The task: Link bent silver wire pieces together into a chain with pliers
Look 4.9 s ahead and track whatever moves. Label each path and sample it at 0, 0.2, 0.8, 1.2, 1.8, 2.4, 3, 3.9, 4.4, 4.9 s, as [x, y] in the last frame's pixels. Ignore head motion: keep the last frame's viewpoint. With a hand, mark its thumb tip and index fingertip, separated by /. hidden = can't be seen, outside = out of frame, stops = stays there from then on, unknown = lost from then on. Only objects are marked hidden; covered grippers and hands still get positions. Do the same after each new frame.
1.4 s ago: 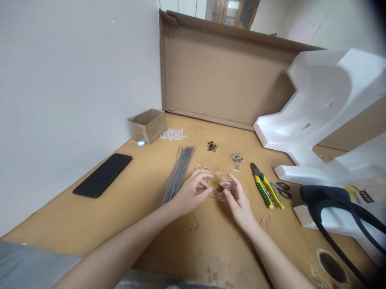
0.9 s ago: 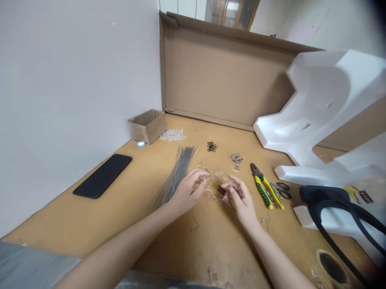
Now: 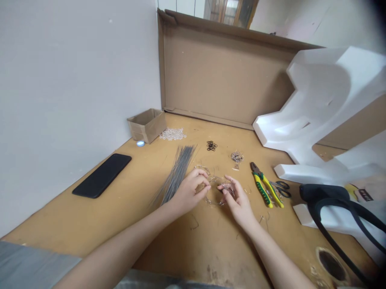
silver wire chain loop: [216, 191] [213, 194] [207, 205] [207, 207] [207, 210] [207, 210] [208, 209] [208, 210] [207, 205] [207, 204]
left hand: [208, 187]/[209, 188] [208, 188]/[211, 182] [210, 186]/[209, 191] [211, 192]/[212, 192] [212, 194]/[210, 197] [206, 198]/[206, 199] [207, 194]/[209, 195] [203, 197]/[207, 194] [206, 189]/[205, 188] [208, 187]/[205, 186]
right hand: [224, 190]/[225, 178] [221, 192]/[221, 178] [217, 196]/[213, 187] [218, 195]/[213, 188] [218, 197]/[217, 197] [218, 199]/[217, 198] [219, 199]/[218, 197] [218, 196]/[217, 194] [219, 193]/[220, 191] [221, 192]/[219, 188]

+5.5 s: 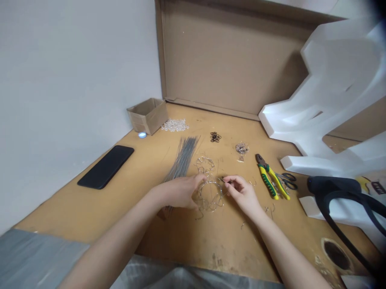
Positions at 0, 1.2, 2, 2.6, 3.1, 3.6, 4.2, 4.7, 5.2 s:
left hand: [198, 211]/[208, 183] [207, 201]/[208, 191] [214, 194]/[208, 197] [210, 185]/[210, 188] [208, 200]/[208, 203] [210, 196]/[218, 190] [213, 196]/[219, 190] [207, 197]/[208, 200] [201, 197]/[204, 200]
right hand: [226, 184]/[224, 181] [228, 191]/[221, 184] [216, 200]/[211, 194] [227, 200]/[222, 198] [223, 201]/[219, 201] [223, 196]/[219, 196] [224, 201]/[220, 200] stops

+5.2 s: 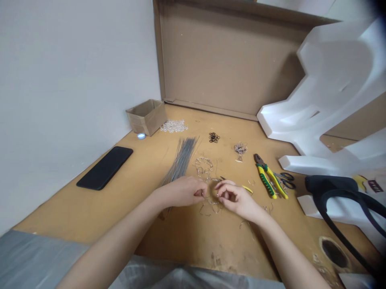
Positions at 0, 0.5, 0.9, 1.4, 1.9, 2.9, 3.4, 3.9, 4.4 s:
silver wire chain loop: [212, 196] [213, 195] [214, 191] [215, 193] [214, 192] [216, 191] [217, 189] [221, 182] [222, 181]
left hand: [200, 197]/[202, 200] [210, 196]/[206, 196] [211, 193]/[209, 192] [215, 196]/[209, 199] [214, 197]/[211, 200] [209, 185]/[211, 186] [215, 195]/[213, 193] [215, 186]/[209, 180] [217, 184]/[211, 172]
right hand: [220, 200]/[219, 200] [222, 199]/[217, 199] [225, 190]/[219, 189] [224, 191]/[218, 189] [220, 201]/[219, 195] [227, 196]/[224, 194] [226, 192]/[224, 193] [227, 186]/[228, 190] [229, 185]/[230, 190]

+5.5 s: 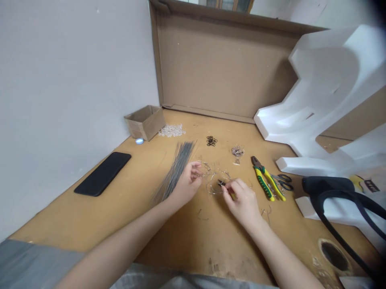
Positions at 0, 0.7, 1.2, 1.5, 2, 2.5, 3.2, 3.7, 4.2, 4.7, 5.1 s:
silver wire chain loop: [217, 181] [217, 189] [219, 197] [219, 197] [216, 202] [209, 211] [212, 201] [208, 199] [209, 197] [209, 200] [212, 199]
left hand: [203, 179]/[202, 168] [219, 206]/[218, 172] [224, 220]/[217, 172] [223, 223]/[217, 173] [213, 192]/[219, 181] [209, 207]/[215, 201] [205, 205]/[216, 186] [205, 191]/[210, 187] [204, 191]/[209, 187] [204, 195]/[208, 191] [208, 192]/[207, 193]
right hand: [226, 188]/[226, 191] [226, 188]/[225, 182] [228, 188]/[227, 185] [227, 189]/[225, 185] [224, 193]/[218, 189] [215, 199]/[209, 196] [219, 192]/[214, 186] [215, 197]/[212, 185] [217, 202]/[213, 186] [223, 196]/[217, 197] [222, 195]/[214, 192]

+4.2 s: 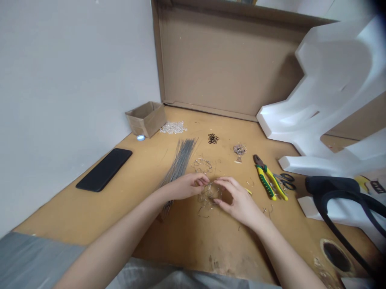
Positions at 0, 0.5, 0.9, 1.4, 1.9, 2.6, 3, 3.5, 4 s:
silver wire chain loop: [210, 195] [210, 198] [213, 197] [216, 185] [219, 177] [218, 176] [214, 171] [216, 169] [218, 169]
left hand: [205, 189]/[211, 185] [205, 193]/[210, 189] [210, 190]/[208, 190] [208, 186]/[206, 184] [210, 178]/[206, 178] [210, 173]/[205, 174] [205, 170]/[206, 175] [205, 174]/[207, 179] [208, 174]/[212, 178]
right hand: [218, 200]/[214, 184] [224, 195]/[218, 196] [223, 193]/[216, 190] [226, 186]/[224, 186] [229, 183]/[227, 181] [231, 183]/[228, 182] [224, 193]/[220, 176] [230, 188]/[227, 179] [234, 189]/[232, 177]

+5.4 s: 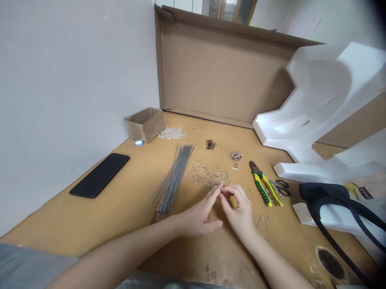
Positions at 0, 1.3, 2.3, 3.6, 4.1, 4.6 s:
silver wire chain loop: [218, 179] [219, 174] [219, 178] [213, 193] [211, 190] [211, 184]
left hand: [221, 225]/[223, 185] [214, 202]/[218, 173] [220, 220]/[227, 185] [206, 192]/[208, 195] [206, 194]/[206, 196] [209, 194]/[207, 196]
right hand: [223, 195]/[220, 191] [233, 194]/[236, 179] [224, 195]/[221, 195] [219, 203]/[216, 203] [216, 200]/[214, 201] [217, 200]/[213, 200]

